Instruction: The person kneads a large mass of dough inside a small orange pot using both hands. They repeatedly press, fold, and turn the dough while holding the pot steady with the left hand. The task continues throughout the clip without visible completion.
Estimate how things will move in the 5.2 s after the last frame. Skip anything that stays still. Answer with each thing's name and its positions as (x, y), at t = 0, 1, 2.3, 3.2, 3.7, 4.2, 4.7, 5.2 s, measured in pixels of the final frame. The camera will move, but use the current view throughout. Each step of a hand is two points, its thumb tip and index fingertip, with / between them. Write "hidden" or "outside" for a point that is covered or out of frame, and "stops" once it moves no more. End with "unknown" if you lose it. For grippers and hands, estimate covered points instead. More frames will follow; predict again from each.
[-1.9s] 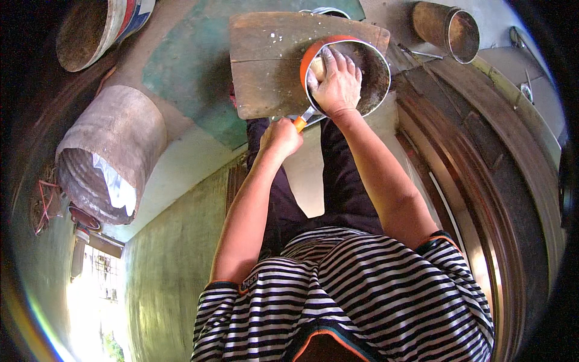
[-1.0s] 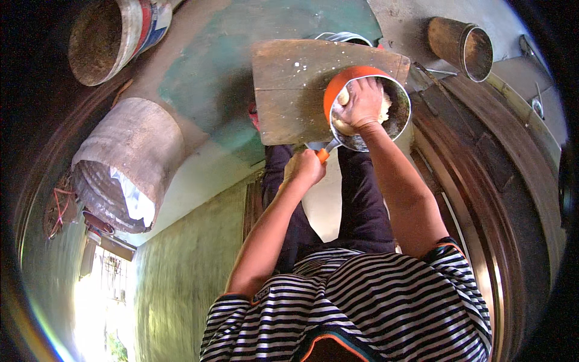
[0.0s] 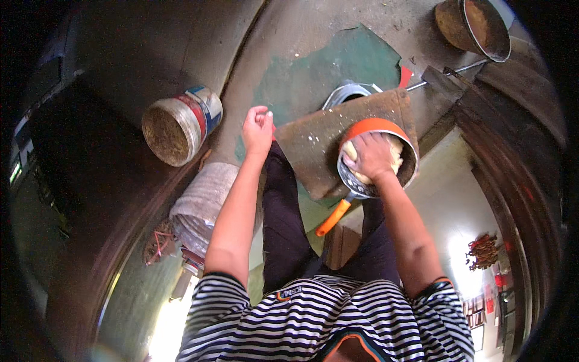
small orange pot: (377, 158) (377, 158) (377, 158) (377, 158) (377, 158) (370, 149) (375, 153) (378, 153)
small dough scrap: hidden (296, 59) (294, 60) (350, 152) hidden hidden hidden hidden
left hand: (270, 115)/(266, 111) (297, 59)/(290, 58) (292, 61)/(291, 59) (343, 147)/(347, 151) (354, 158)/(360, 157) (312, 188)/(308, 183) (319, 190)/(309, 184) (321, 190)/(312, 183)
right hand: (346, 157)/(354, 142) (362, 180)/(370, 165) (360, 181)/(368, 162) (350, 138)/(364, 125) (388, 156)/(394, 145) (381, 188)/(385, 179) (381, 159)/(382, 161) (389, 152)/(395, 138)

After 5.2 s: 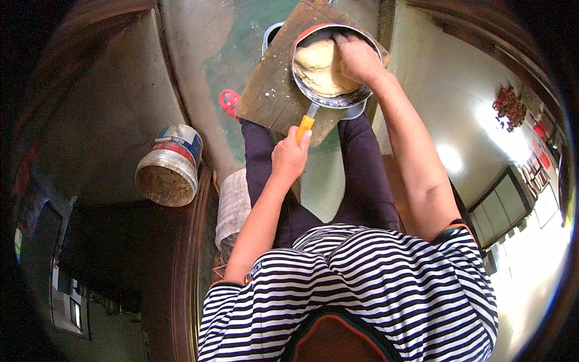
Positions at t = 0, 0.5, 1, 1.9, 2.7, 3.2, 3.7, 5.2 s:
large mass of dough: (326, 68) (325, 72) (329, 55) (335, 67) (339, 76) (345, 73) (342, 85) (332, 75)
right hand: (343, 57)/(339, 42) (333, 74)/(344, 53) (324, 68)/(344, 44) (315, 74)/(315, 46) (325, 87)/(350, 58) (334, 86)/(360, 56) (340, 94)/(357, 71) (312, 72)/(312, 56)

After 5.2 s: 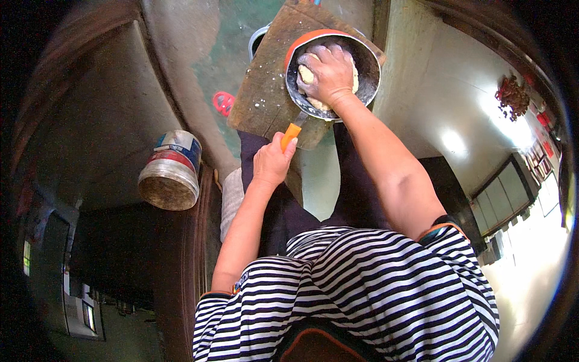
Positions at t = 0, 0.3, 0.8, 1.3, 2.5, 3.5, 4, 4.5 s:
large mass of dough: (324, 81) (320, 83) (326, 86) (322, 76) (335, 70) (322, 71) (329, 70) (337, 69)
left hand: (295, 139)/(282, 139) (294, 136)/(281, 136) (299, 135)/(286, 137) (299, 136)/(286, 138) (299, 137)/(287, 138) (304, 135)/(292, 139) (305, 137)/(293, 141) (306, 141)/(294, 145)
right hand: (304, 77)/(303, 62) (306, 85)/(301, 53) (342, 92)/(336, 67) (309, 87)/(315, 58) (303, 86)/(292, 62) (329, 76)/(331, 61) (317, 78)/(317, 54) (311, 71)/(315, 50)

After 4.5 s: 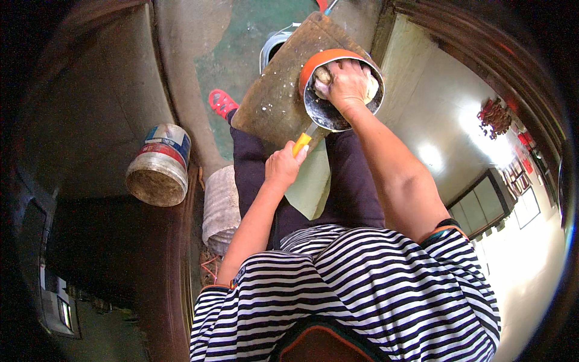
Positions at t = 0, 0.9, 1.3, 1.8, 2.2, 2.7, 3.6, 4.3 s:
large mass of dough: (344, 84) (327, 99) (329, 90) (339, 84) (342, 84) (336, 78) (351, 99) (334, 94)
left hand: (307, 148)/(293, 150) (302, 140)/(285, 142) (304, 140)/(287, 143) (305, 141)/(290, 144) (307, 144)/(292, 146) (306, 141)/(290, 144) (307, 139)/(291, 140) (316, 136)/(303, 138)
right hand: (320, 83)/(327, 64) (330, 104)/(323, 86) (333, 105)/(336, 73) (328, 78)/(333, 65) (330, 78)/(332, 78) (328, 78)/(332, 67) (350, 116)/(376, 79) (336, 104)/(335, 86)

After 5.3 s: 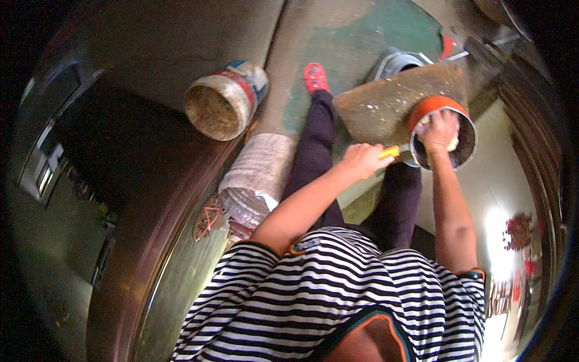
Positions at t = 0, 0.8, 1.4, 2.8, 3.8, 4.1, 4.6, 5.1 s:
large mass of dough: (438, 132) (439, 138) (431, 147) (427, 131) (448, 127) (448, 127) (441, 122) (422, 137)
right hand: (422, 124)/(429, 112) (439, 146)/(455, 131) (428, 149)/(441, 141) (428, 140)/(439, 111) (413, 161)/(414, 156) (430, 149)/(434, 149) (444, 131)/(458, 124) (421, 131)/(427, 126)

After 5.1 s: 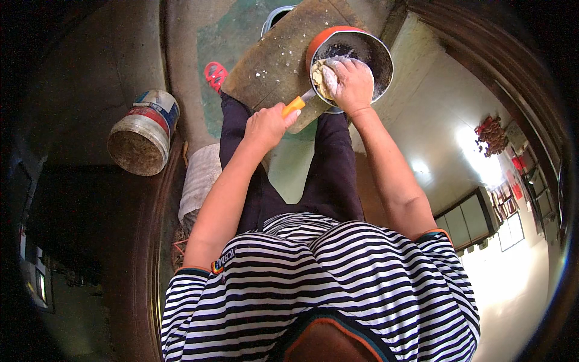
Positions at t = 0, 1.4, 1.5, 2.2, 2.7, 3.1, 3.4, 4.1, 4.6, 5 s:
large mass of dough: (329, 78) (339, 70) (338, 70) (345, 70) (343, 69) (350, 71) (351, 65) (341, 73) (338, 70) (334, 74)
right hand: (323, 72)/(328, 64) (361, 71)/(362, 56) (360, 73)/(361, 59) (334, 75)/(345, 57) (331, 70)/(341, 53) (328, 64)/(338, 47) (328, 59)/(340, 42) (342, 74)/(358, 62) (326, 71)/(332, 60) (321, 74)/(325, 58)

